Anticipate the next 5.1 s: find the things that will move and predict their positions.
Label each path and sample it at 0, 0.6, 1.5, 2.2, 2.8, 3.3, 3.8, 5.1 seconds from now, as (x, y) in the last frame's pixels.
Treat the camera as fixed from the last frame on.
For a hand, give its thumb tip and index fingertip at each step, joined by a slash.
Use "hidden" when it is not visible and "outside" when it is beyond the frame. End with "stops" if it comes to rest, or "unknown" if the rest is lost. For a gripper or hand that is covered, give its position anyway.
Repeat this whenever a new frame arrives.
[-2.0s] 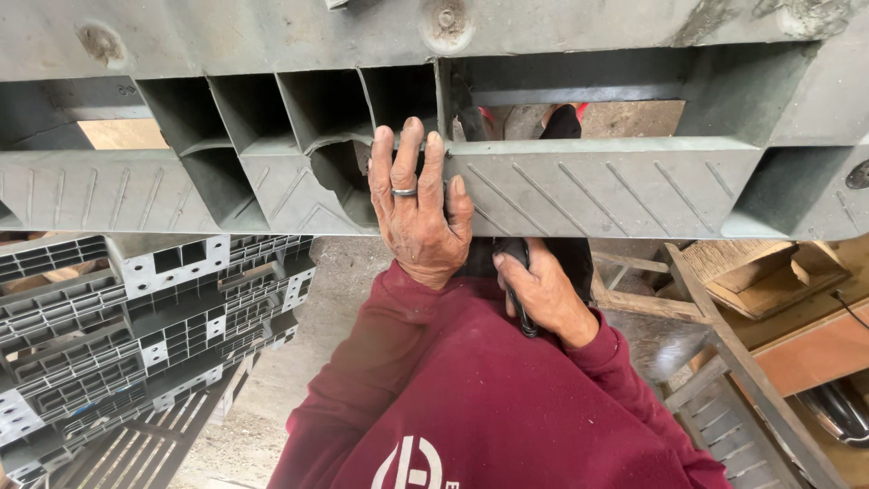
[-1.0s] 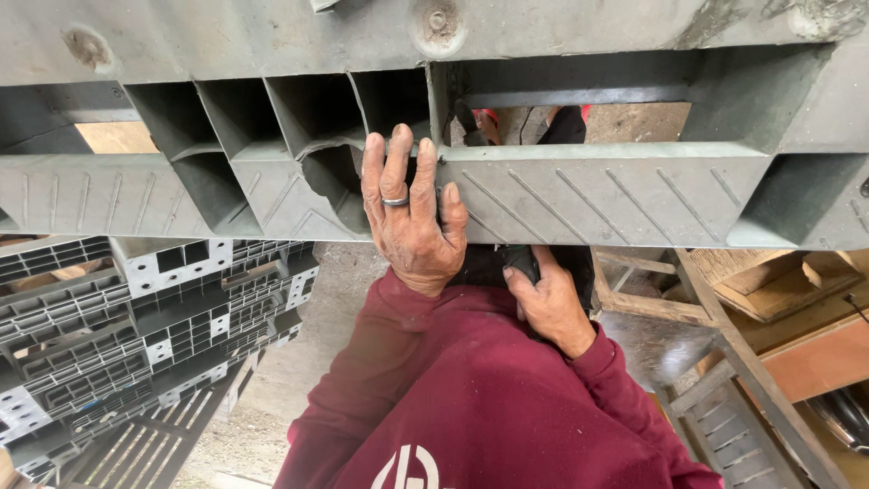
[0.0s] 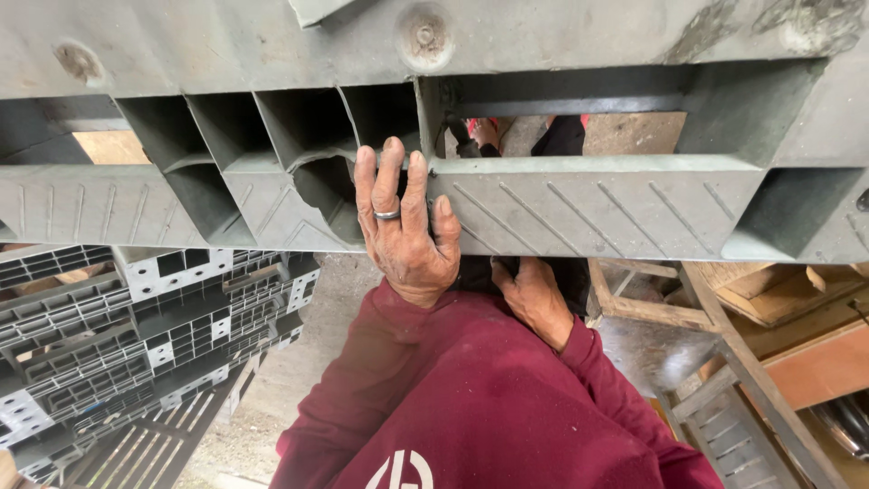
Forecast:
soldering iron with black and green handle: (505, 264) (514, 265) (512, 262) (500, 256) (500, 259) (497, 237) (527, 264) (587, 58)
right hand: (494, 261)/(504, 242) (499, 267)/(504, 258) (499, 266)/(505, 255) (487, 255)/(502, 239) (486, 273)/(493, 248) (492, 267)/(504, 238) (519, 297)/(519, 270) (580, 131)/(596, 60)

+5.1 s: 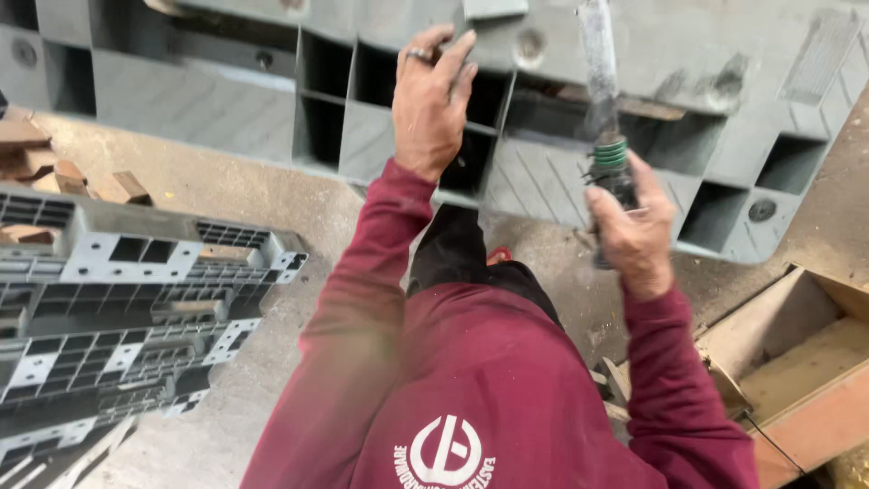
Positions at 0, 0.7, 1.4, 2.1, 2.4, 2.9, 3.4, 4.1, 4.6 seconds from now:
soldering iron with black and green handle: (608, 147) (562, 87) (566, 78) (550, 91) (551, 87) (530, 92) (527, 94) (528, 100) (527, 102)
flat grey plastic scrap: (494, 8) (467, 28) (441, 65) (466, 116) (455, 123) (445, 114) (434, 106) (443, 101) (447, 103)
left hand: (473, 72)/(469, 36) (459, 65)/(462, 63) (424, 98)/(420, 92) (441, 135)/(439, 124) (434, 135)/(430, 129) (420, 119)/(414, 119) (414, 108)/(416, 106) (422, 96)/(414, 96) (414, 100)/(414, 97)
right hand: (595, 188)/(611, 150) (555, 123)/(564, 84) (562, 115)/(567, 71) (548, 125)/(549, 80) (545, 122)/(551, 78) (521, 126)/(533, 84) (512, 127)/(532, 81) (516, 104)/(525, 75) (516, 100)/(519, 101)

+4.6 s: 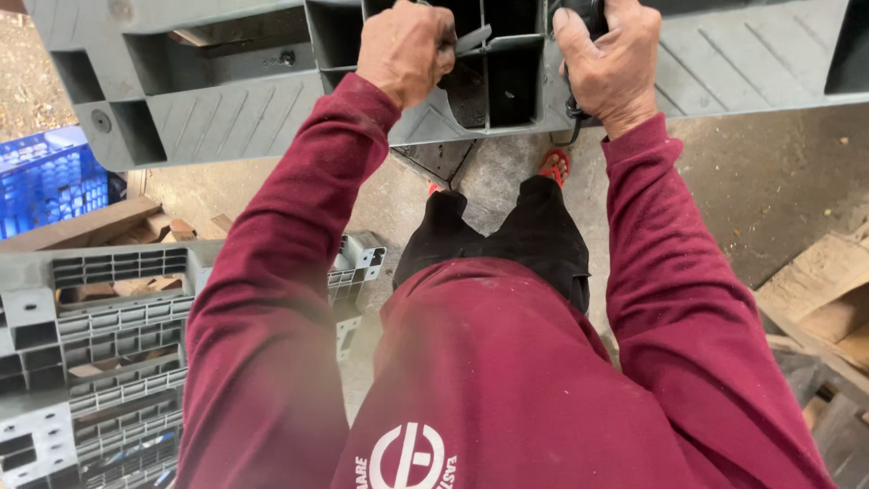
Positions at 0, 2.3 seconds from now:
soldering iron with black and green handle: (578, 14) (590, 89)
left hand: (444, 51)/(443, 47) (466, 34)/(481, 29)
right hand: (563, 14)/(567, 16) (599, 49)/(599, 52)

